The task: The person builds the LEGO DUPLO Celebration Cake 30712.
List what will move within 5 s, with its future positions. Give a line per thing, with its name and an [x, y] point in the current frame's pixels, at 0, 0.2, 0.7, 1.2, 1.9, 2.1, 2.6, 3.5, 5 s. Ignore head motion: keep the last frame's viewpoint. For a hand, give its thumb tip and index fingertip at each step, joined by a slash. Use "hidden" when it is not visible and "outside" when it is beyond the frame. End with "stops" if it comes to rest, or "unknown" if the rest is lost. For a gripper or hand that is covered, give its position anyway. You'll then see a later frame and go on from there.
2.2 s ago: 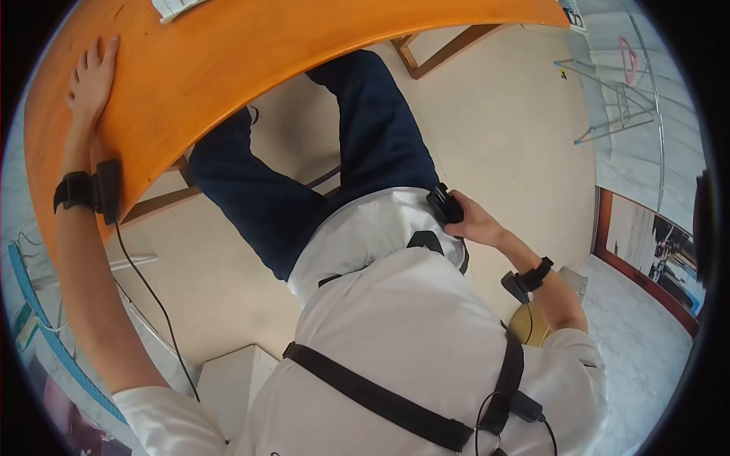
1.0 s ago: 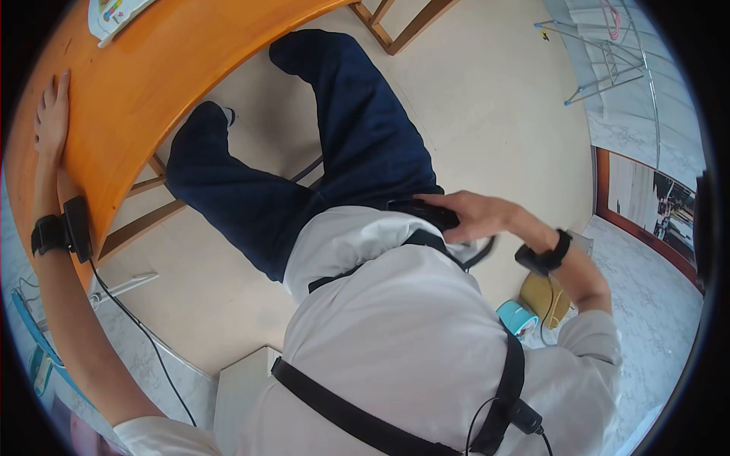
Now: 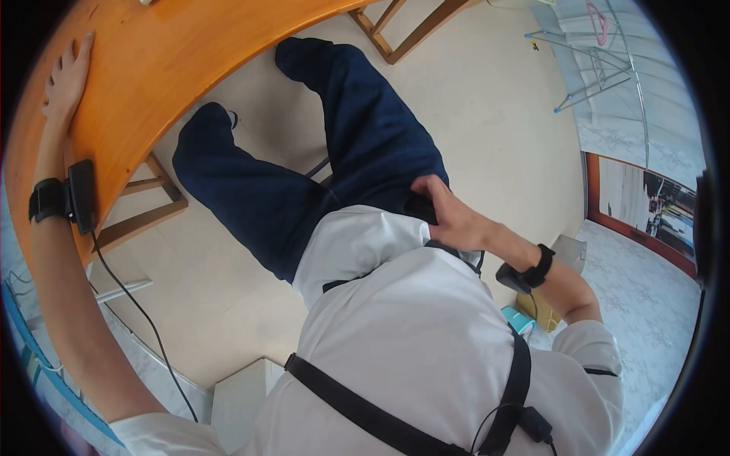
left hand: [93, 43]/[72, 37] [88, 48]/[70, 41] [77, 62]/[85, 36] [86, 51]/[77, 38] [98, 38]/[77, 32] [94, 44]/[73, 37] [95, 39]/[73, 36] [95, 51]/[73, 44] unknown
right hand: [422, 220]/[418, 185] [426, 232]/[418, 195] [414, 232]/[415, 187] [435, 147]/[436, 134] unknown

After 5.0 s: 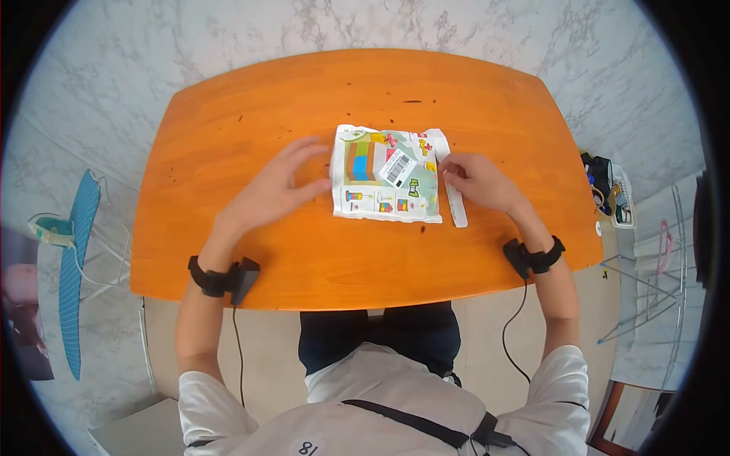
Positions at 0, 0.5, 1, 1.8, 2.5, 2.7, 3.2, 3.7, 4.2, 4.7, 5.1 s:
LEGO DUPLO plastic bag: [387, 173] [373, 138] [366, 146] [368, 150] [369, 148] [358, 142] [346, 135] [345, 123] [343, 109] [269, 132] [267, 117]
left hand: [329, 186]/[324, 151] [350, 157]/[353, 110] [351, 148]/[351, 124] [347, 145]/[345, 124] [347, 146]/[345, 122] [330, 133]/[334, 124] [305, 111]/[312, 106] [318, 86]/[337, 70] [317, 63]/[340, 54] [236, 116]/[243, 104] [273, 132]/[256, 100]
right hand: [446, 175]/[445, 171] [408, 141]/[395, 125] [393, 154]/[386, 143] [377, 164]/[373, 128] [397, 155]/[390, 140] [398, 155]/[385, 139] [388, 145]/[380, 135] [423, 131]/[422, 126] [422, 123]/[419, 109] [404, 132]/[401, 111] [393, 165]/[387, 127]

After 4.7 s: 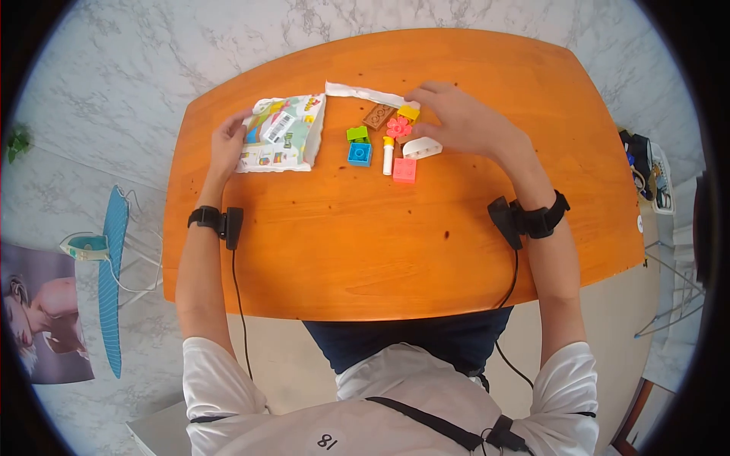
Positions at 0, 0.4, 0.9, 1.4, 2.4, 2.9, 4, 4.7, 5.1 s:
LEGO DUPLO plastic bag: [282, 133] [278, 120] [291, 129] [286, 108] [272, 130] [308, 190] [287, 204] [274, 172] [269, 173]
left hand: [245, 123]/[251, 110] [282, 135]/[261, 105] [253, 169]/[258, 128] [264, 129]/[263, 123] [292, 184]/[283, 167] [269, 182]/[263, 164] [321, 230]/[282, 186] [293, 170]/[272, 130] [369, 172]/[374, 139]
right hand: [416, 125]/[412, 100] [408, 163]/[400, 119] [413, 156]/[399, 104] [391, 158]/[378, 121] [350, 162]/[328, 112] [310, 196]/[289, 135] [334, 260]/[317, 217] [397, 171]/[387, 130] [411, 178]/[402, 127]

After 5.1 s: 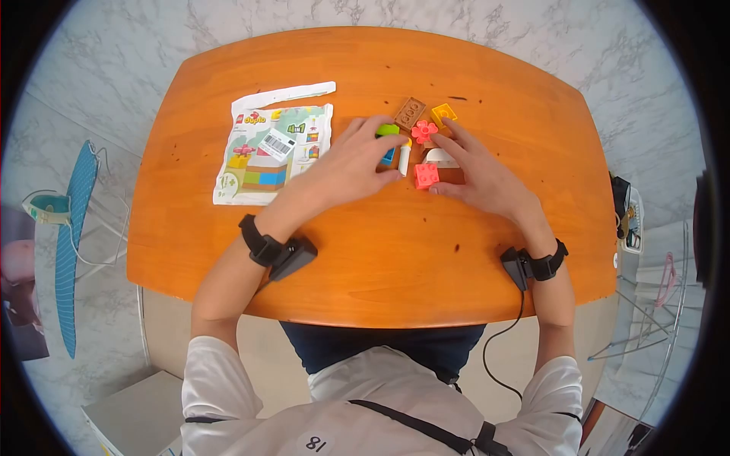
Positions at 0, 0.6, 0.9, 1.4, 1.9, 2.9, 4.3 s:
blue square brick: [388, 155] [399, 159] [398, 157] [395, 161] [402, 175] [392, 169] [381, 171]
green square brick: [388, 130] [393, 139] [396, 139] [396, 124] [396, 124] [391, 126] [400, 162]
yellow square brick: [444, 114] [444, 114] [444, 114] [444, 114] [444, 114] [444, 114] [463, 116]
white rounded brick: [440, 157] [443, 153] [436, 134] stops
brown flat plate: hidden [442, 143] [441, 127] stops
pink flower piece: [424, 131] [433, 108] stops
white toy candle with yellow tip: [404, 157] [415, 140] stops
left hand: [390, 173]/[402, 139] [391, 185]/[392, 146] [395, 168]/[392, 136] [400, 176]/[402, 146] [398, 189]/[403, 167] [386, 157]/[388, 154] [389, 178]/[397, 148]
right hand: [433, 187]/[432, 133] [440, 196]/[444, 164] [436, 161]/[440, 149] [430, 185]/[428, 153] [436, 186]/[437, 163] [400, 135]/[394, 114] [462, 118]/[466, 112]

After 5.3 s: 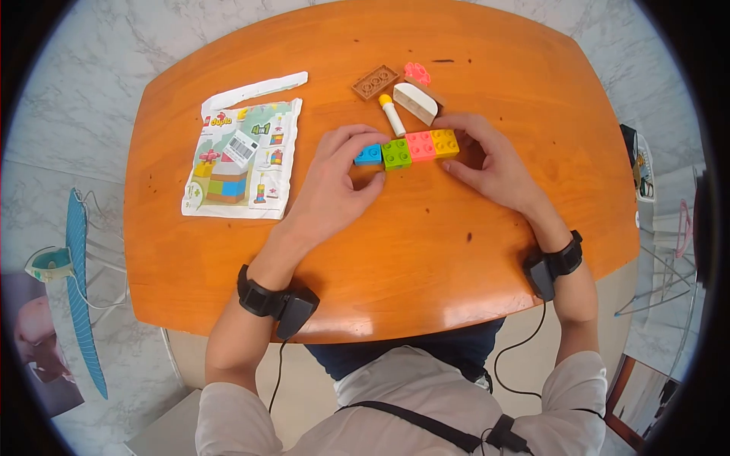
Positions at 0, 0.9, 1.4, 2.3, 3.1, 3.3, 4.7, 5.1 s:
blue square brick: [367, 154] [366, 144] [377, 155] [373, 157] [374, 154] [375, 153] [394, 156] [394, 156]
green square brick: [396, 154] [396, 154] [396, 154] [396, 154] [396, 154] [396, 154] [422, 160] [421, 155]
yellow square brick: [445, 142] [457, 146] [454, 159] [452, 152] [456, 150] [452, 147] stops
white rounded brick: [415, 103] [415, 103] [415, 103] [415, 103] [415, 103] [415, 103] [415, 103] [428, 120]
brown flat plate: [425, 95] [425, 95] [425, 95] [425, 95] [425, 95] [425, 95] [436, 76] [435, 101]
left hand: [378, 171]/[381, 136] [364, 161]/[365, 138] [373, 170]/[376, 137] [381, 172]/[374, 127] [380, 175]/[372, 122] [373, 170]/[369, 118] [394, 208]/[415, 168] [397, 184]/[396, 131]
right hand: [450, 162]/[440, 124] [473, 150]/[457, 133] [469, 153]/[453, 141] [453, 167]/[473, 151] [451, 167]/[462, 137] [457, 163]/[460, 130] [450, 79]/[447, 81] [466, 111]/[462, 99]

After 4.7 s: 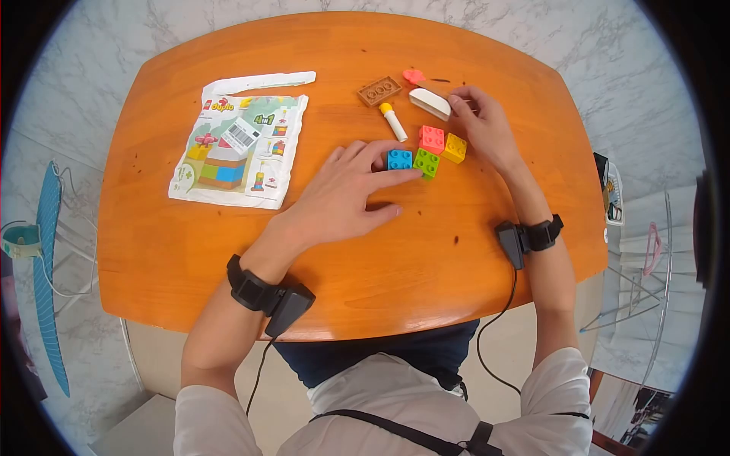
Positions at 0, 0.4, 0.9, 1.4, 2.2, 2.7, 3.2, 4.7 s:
blue square brick: [399, 161] [399, 161] [399, 161] [399, 161] [406, 159] [412, 170] [398, 174] [396, 174]
white rounded brick: [429, 104] [436, 128] [378, 135] [368, 130] stops
brown flat plate: [439, 93] [441, 114] [452, 111] [404, 191] [401, 188] [405, 183] [409, 184] [411, 183]
left hand: [391, 208]/[414, 172] [398, 185]/[404, 136] [375, 147]/[362, 119] [375, 146]/[366, 122] [382, 198]/[396, 164] [386, 193]/[400, 148] [385, 192]/[398, 161] [388, 189]/[395, 159]
right hand: [449, 97]/[445, 99] [464, 126]/[461, 116] [474, 126]/[472, 112] [427, 202]/[426, 191] [426, 178]/[412, 158] [427, 187]/[418, 165] [420, 194]/[400, 170] [423, 203]/[403, 177]

